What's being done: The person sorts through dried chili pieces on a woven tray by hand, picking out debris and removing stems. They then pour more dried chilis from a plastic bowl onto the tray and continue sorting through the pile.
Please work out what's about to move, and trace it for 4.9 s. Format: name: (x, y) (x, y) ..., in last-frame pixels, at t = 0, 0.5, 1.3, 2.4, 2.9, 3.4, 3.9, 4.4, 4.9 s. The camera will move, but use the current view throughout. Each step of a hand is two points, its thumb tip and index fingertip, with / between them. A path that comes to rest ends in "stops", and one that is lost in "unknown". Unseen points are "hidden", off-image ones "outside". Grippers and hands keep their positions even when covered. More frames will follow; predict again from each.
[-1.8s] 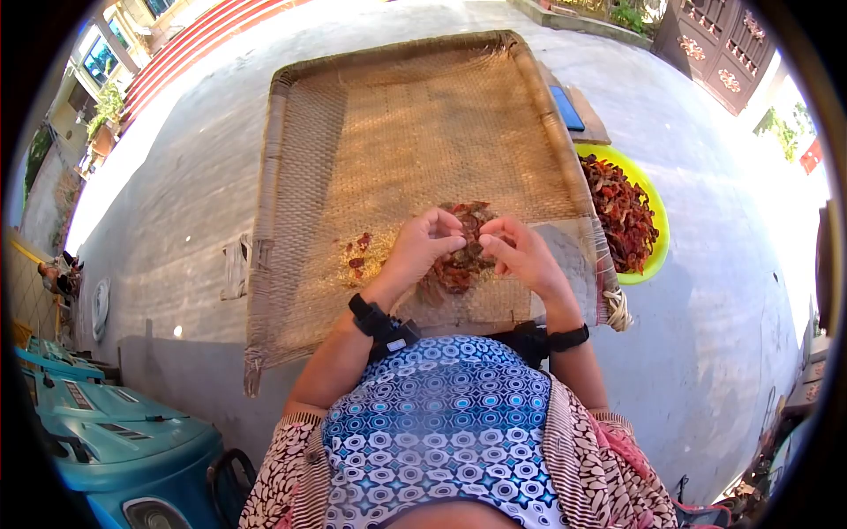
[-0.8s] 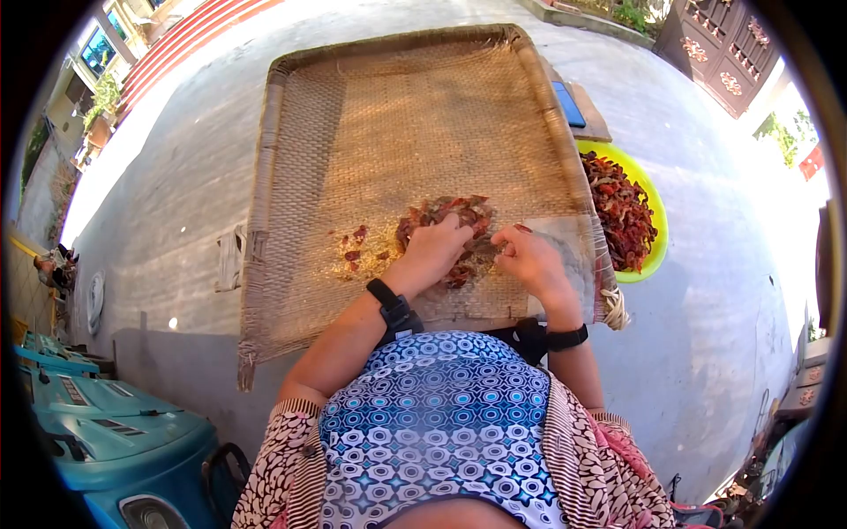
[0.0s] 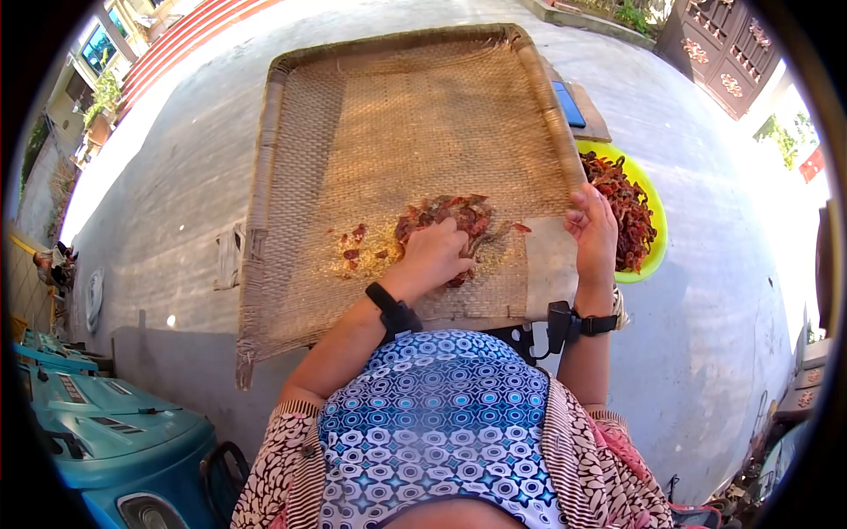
curved brown dried chili: (495, 234) (484, 240) hidden (531, 208) (531, 208) (526, 208) hidden hidden hidden
left hand: (470, 262)/(458, 254) (468, 249)/(466, 244) (462, 245)/(469, 239) (468, 241)/(462, 233) (452, 241)/(456, 225) (445, 237)/(448, 228) (446, 221)/(442, 218) (439, 213)/(435, 209) (427, 210)/(424, 203)
right hand: (591, 192)/(584, 187) (489, 247)/(489, 233) (504, 262)/(511, 251) (483, 241)/(485, 235) (590, 178)/(582, 175) (538, 222)/(545, 214) (537, 187)/(530, 189) (463, 261)/(469, 265) (577, 192)/(566, 188)

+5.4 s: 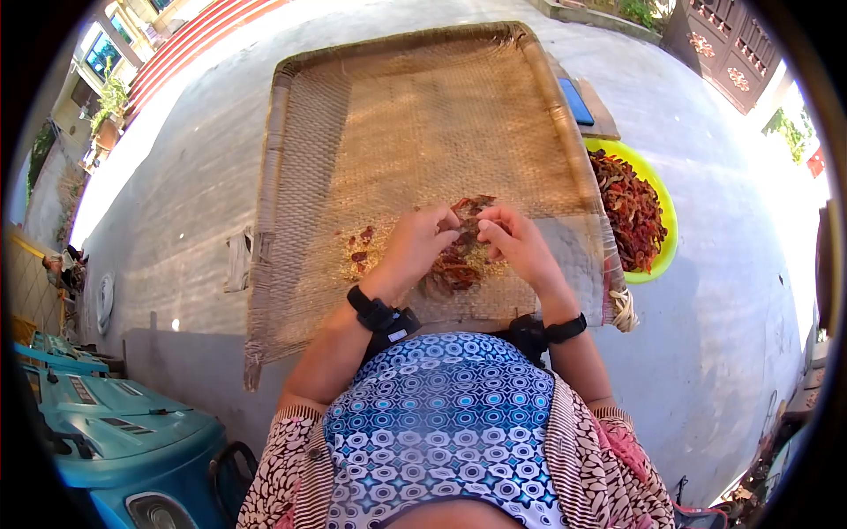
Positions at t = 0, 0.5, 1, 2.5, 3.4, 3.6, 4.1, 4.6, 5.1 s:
small pile of dried chili pieces: (459, 245) (454, 246) (456, 242) (449, 245) (446, 251) stops
right hand: (484, 224)/(481, 222) (600, 184)/(590, 180) (500, 220)/(502, 207) (471, 214)/(474, 210) (578, 174)/(573, 169) (584, 175)/(575, 169) (481, 237)/(487, 236) (502, 230)/(506, 223) (516, 229)/(518, 218)

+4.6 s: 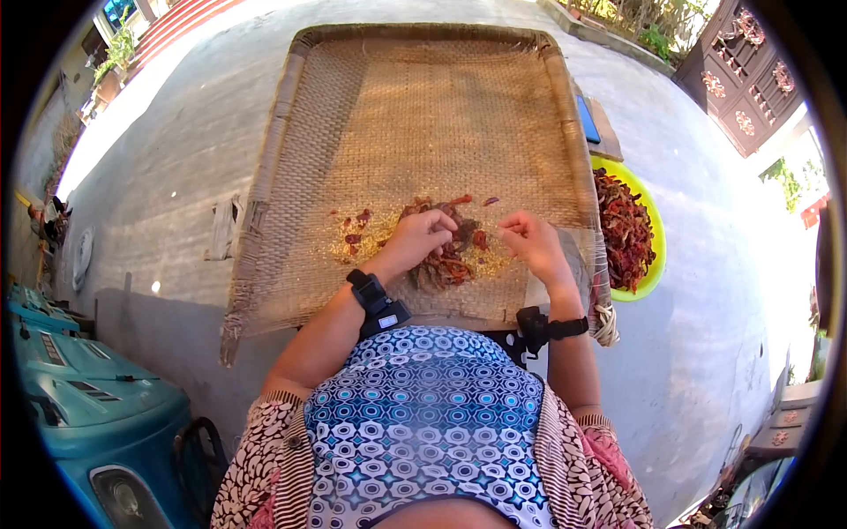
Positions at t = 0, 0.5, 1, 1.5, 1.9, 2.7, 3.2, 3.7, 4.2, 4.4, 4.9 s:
short red chili piece: hidden hidden (526, 232) (595, 179) hidden hidden hidden hidden hidden hidden hidden
left hand: (449, 236)/(452, 231) (449, 235)/(451, 231) (448, 235)/(451, 230) (448, 235)/(450, 231) (446, 229)/(448, 225) (449, 229)/(450, 223) (445, 227)/(447, 229) (443, 227)/(445, 224) (430, 211)/(421, 206) (431, 213)/(425, 207) (423, 179)/(429, 174)
right hand: (502, 231)/(507, 225) (517, 232)/(519, 222) (530, 238)/(536, 234) (603, 184)/(595, 182) (474, 228)/(479, 215) (460, 237)/(462, 220) (453, 233)/(455, 223) (597, 181)/(614, 172) (468, 209)/(463, 200) (474, 210)/(470, 204) (598, 182)/(608, 174)

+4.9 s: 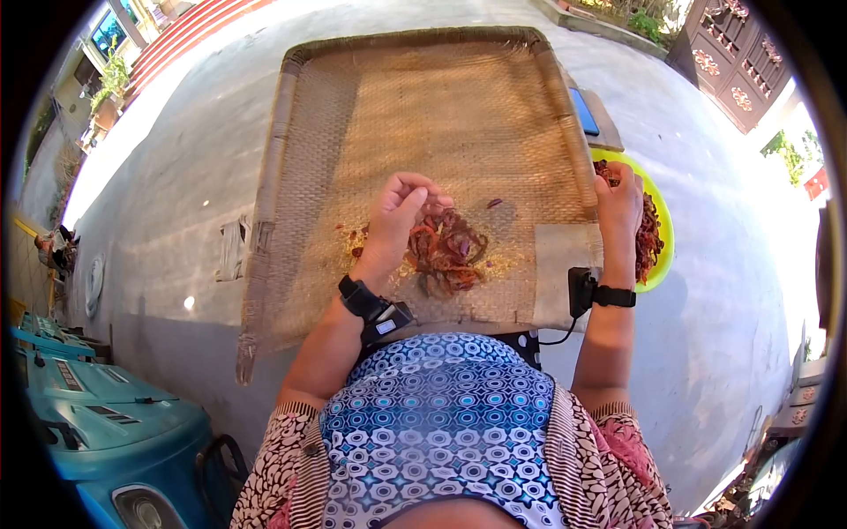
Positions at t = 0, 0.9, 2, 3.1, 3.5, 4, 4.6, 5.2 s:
crumpled dark red chili piece: hidden hidden hidden (459, 231) (523, 191) hidden hidden hidden
left hand: (423, 189)/(428, 183) (447, 236)/(442, 229) (412, 235)/(408, 222) (434, 225)/(436, 224) (418, 239)/(412, 230) (423, 257)/(414, 250) (433, 261)/(434, 253) (444, 247)/(443, 244)
right hand: (599, 176)/(608, 167) (457, 234)/(462, 227) (590, 180)/(597, 181) (454, 234)/(454, 234) (529, 196)/(530, 196) (535, 200)/(527, 193) (555, 193)/(550, 193) (467, 249)/(463, 240)

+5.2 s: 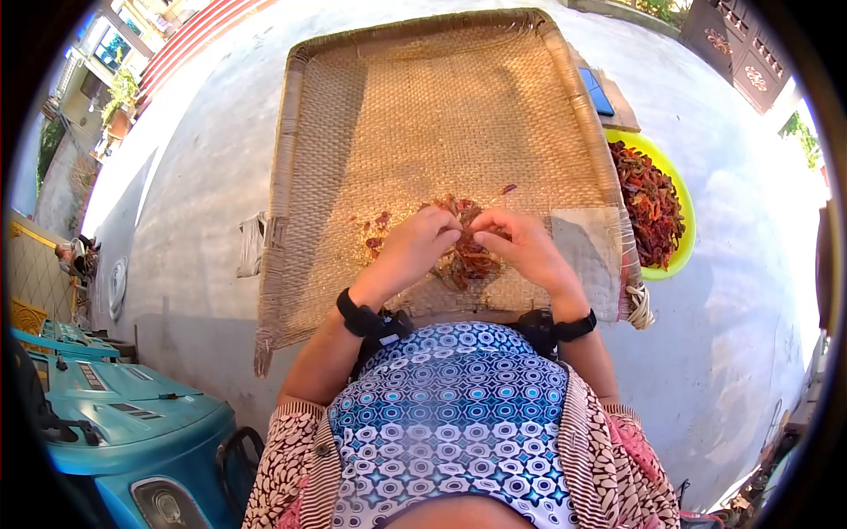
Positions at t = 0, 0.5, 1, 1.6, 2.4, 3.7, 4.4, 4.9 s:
left hand: (455, 235)/(454, 232) (466, 259)/(462, 251) (462, 236)/(461, 234) (444, 239)/(439, 228) (457, 234)/(456, 223) (445, 261)/(443, 247) (445, 279)/(451, 266) (455, 265)/(454, 254)
right hand: (478, 236)/(475, 227) (625, 176)/(614, 169) (492, 231)/(491, 231) (621, 192)/(614, 184) (469, 227)/(466, 226) (457, 251)/(454, 244) (607, 190)/(597, 185) (475, 254)/(470, 247)

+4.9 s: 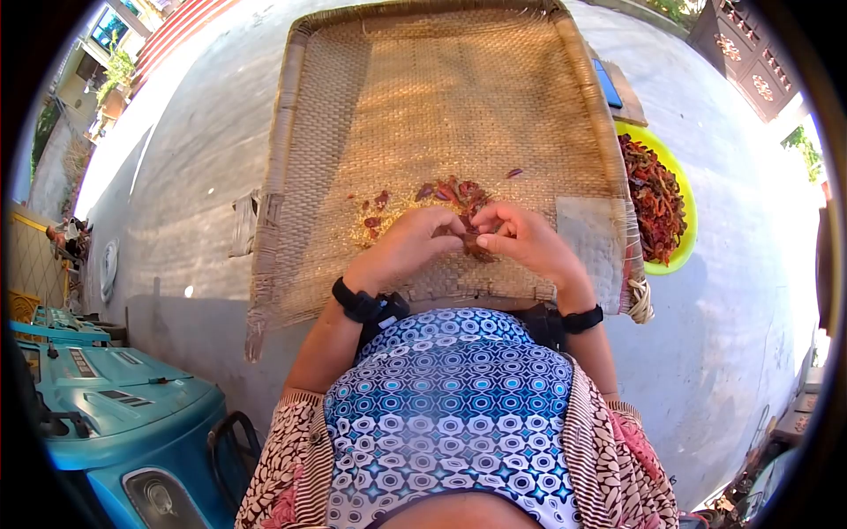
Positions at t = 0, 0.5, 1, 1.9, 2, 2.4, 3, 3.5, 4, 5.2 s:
brownish dried chili: (471, 231) (572, 165) hidden hidden hidden hidden hidden hidden hidden hidden
left hand: (461, 249)/(460, 237) (456, 224)/(457, 209) (462, 245)/(470, 229) (443, 211)/(442, 204) (440, 208)/(438, 202) (440, 210)/(435, 203) (426, 198)/(424, 198) (422, 200)/(426, 194) (444, 198)/(454, 187) (451, 215)/(453, 207)
right hand: (480, 238)/(475, 231) (588, 170)/(581, 165) (504, 230)/(505, 219) (490, 244)/(492, 236) (499, 232)/(502, 225) (631, 166)/(638, 163) (522, 218)/(518, 210) (651, 173)/(637, 163) (518, 191)/(510, 191) (641, 170)/(633, 162)

